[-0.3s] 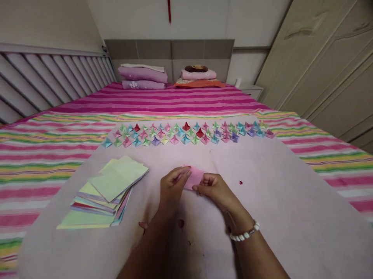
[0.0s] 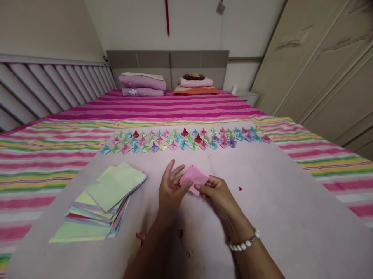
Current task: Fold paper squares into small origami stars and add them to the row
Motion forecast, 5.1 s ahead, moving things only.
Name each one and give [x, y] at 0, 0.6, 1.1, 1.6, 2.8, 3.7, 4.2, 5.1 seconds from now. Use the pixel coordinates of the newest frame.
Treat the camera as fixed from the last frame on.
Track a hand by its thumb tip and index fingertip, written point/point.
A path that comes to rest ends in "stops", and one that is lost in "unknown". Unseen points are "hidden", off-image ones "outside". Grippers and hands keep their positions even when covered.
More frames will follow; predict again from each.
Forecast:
left hand: [191, 181]/[174, 160] [191, 180]/[181, 170] [192, 182]/[186, 175] [192, 182]/[190, 171] [189, 183]/[191, 180] [195, 183]/[187, 169] [197, 182]/[197, 179] [201, 191]/[202, 199]
right hand: [194, 185]/[197, 186] [198, 181]/[202, 164] [200, 180]/[202, 176] [199, 184]/[201, 182] [207, 179]/[206, 177] [193, 189]/[194, 186] [198, 181]/[199, 183] [201, 183]/[201, 185]

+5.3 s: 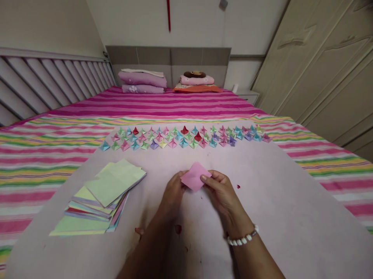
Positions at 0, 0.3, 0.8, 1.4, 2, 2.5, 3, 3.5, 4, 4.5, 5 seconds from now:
pink origami paper: [195, 176] [194, 177] [194, 183] [197, 186] [193, 188] [196, 178] [196, 182] [197, 182] [197, 176] [194, 183] [198, 179]
left hand: [185, 172]/[194, 174] [194, 181]/[195, 179] [186, 179]/[191, 175] [193, 182]/[194, 188] [190, 176]/[191, 187] [194, 179]/[194, 176] [192, 178]/[194, 176] [192, 178]/[188, 179] [199, 184]/[194, 175] [192, 182]/[191, 175] [190, 181]/[196, 179]
right hand: [201, 176]/[202, 178] [199, 176]/[200, 178] [200, 180]/[200, 176] [196, 181]/[197, 178] [194, 183]/[196, 187] [199, 176]/[201, 178] [199, 176]/[197, 183] [197, 180]/[195, 180] [196, 179]/[194, 178] [197, 180]/[194, 177] [203, 177]/[201, 174]

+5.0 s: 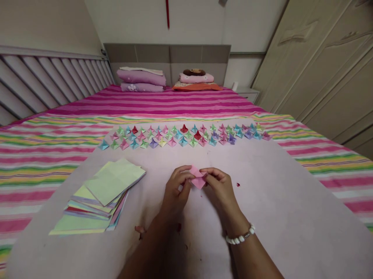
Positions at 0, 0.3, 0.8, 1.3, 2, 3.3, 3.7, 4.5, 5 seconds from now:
pink origami paper: [198, 177] [200, 176] [197, 174] [195, 175] [188, 183] [195, 182] [195, 180] [195, 178] [191, 173]
left hand: [189, 180]/[196, 177] [190, 184]/[194, 177] [193, 182]/[196, 178] [194, 178]/[189, 168] [184, 172]/[186, 185] [194, 179]/[195, 177] [193, 179]/[194, 181] [190, 175]/[190, 186] [190, 174]/[191, 183]
right hand: [203, 175]/[200, 172] [202, 175]/[201, 174] [202, 171]/[200, 175] [195, 176]/[199, 180] [184, 190]/[191, 198] [197, 180]/[197, 177] [199, 182]/[198, 178] [194, 180]/[201, 184] [202, 170]/[196, 172]

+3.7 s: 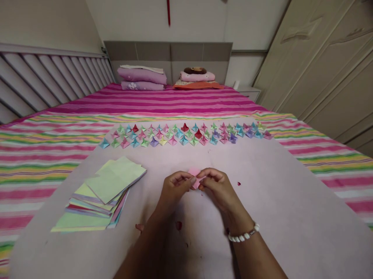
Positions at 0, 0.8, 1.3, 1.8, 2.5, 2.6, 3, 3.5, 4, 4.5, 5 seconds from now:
pink origami paper: [196, 178] [196, 177] [192, 171] [194, 181] [195, 177] [195, 177] [196, 181] [196, 180] [196, 182] [193, 177] [192, 175]
left hand: [194, 177]/[195, 180] [191, 173]/[191, 184] [191, 173]/[192, 181] [198, 186]/[195, 193] [195, 178]/[196, 179] [194, 178]/[197, 177] [190, 178]/[195, 178] [198, 182]/[193, 184] [196, 177]/[195, 183] [187, 172]/[189, 175] [192, 174]/[192, 179]
right hand: [200, 180]/[199, 177] [195, 179]/[202, 183] [204, 169]/[197, 171] [195, 182]/[196, 181] [197, 177]/[199, 179] [196, 178]/[198, 178] [199, 180]/[198, 175] [197, 175]/[196, 177] [196, 177]/[199, 180] [198, 172]/[197, 179] [199, 173]/[198, 176]

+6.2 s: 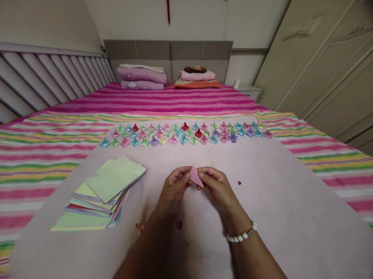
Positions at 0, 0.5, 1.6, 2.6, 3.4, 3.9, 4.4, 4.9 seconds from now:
left hand: [191, 173]/[191, 169] [199, 179]/[196, 169] [197, 180]/[200, 172] [191, 173]/[193, 174] [189, 171]/[189, 184] [195, 175]/[189, 167] [197, 178]/[193, 176] [196, 179]/[195, 177]
right hand: [198, 173]/[194, 172] [197, 178]/[193, 174] [200, 173]/[197, 170] [192, 178]/[195, 178] [187, 183]/[193, 190] [194, 178]/[196, 171] [195, 179]/[197, 173] [195, 179]/[197, 176]

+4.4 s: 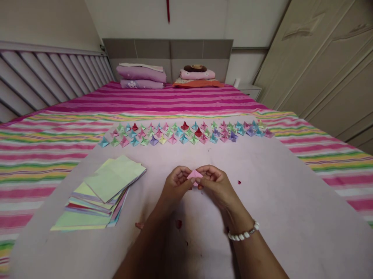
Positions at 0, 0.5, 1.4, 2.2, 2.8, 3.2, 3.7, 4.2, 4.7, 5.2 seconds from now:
left hand: [197, 178]/[192, 176] [196, 179]/[195, 177] [194, 176]/[196, 180] [198, 176]/[196, 175] [188, 171]/[190, 182] [196, 174]/[194, 183] [197, 178]/[194, 188] [188, 171]/[192, 172] [192, 174]/[193, 177] [195, 178]/[196, 178]

